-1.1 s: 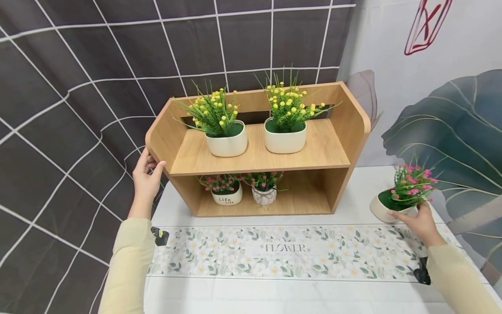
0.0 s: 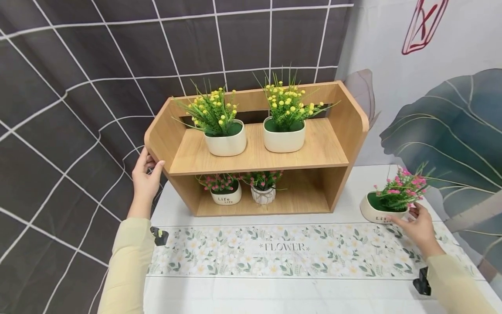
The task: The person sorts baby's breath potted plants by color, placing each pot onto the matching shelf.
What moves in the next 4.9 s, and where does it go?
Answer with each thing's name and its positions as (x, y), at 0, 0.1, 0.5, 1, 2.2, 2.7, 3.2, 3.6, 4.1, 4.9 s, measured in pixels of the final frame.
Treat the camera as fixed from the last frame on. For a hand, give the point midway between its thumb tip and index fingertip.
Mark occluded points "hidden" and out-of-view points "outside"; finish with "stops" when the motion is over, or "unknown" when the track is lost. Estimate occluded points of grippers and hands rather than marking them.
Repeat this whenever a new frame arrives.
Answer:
oval cream pot with pink flowers: (390, 201) (390, 201) (389, 201) (387, 204) (375, 214) (362, 219) (344, 222) (325, 216) (312, 208) (305, 200)
right hand: (409, 208) (409, 207) (400, 201) (396, 207) (385, 216) (371, 223) (352, 225) (335, 219) (318, 213) (314, 201)

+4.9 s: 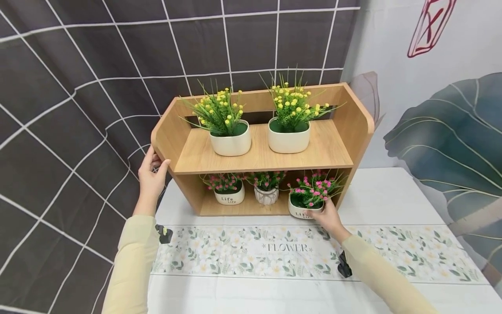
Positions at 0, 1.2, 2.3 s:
oval cream pot with pink flowers: (308, 201) (301, 190) hidden
right hand: (317, 202) (312, 188) unknown

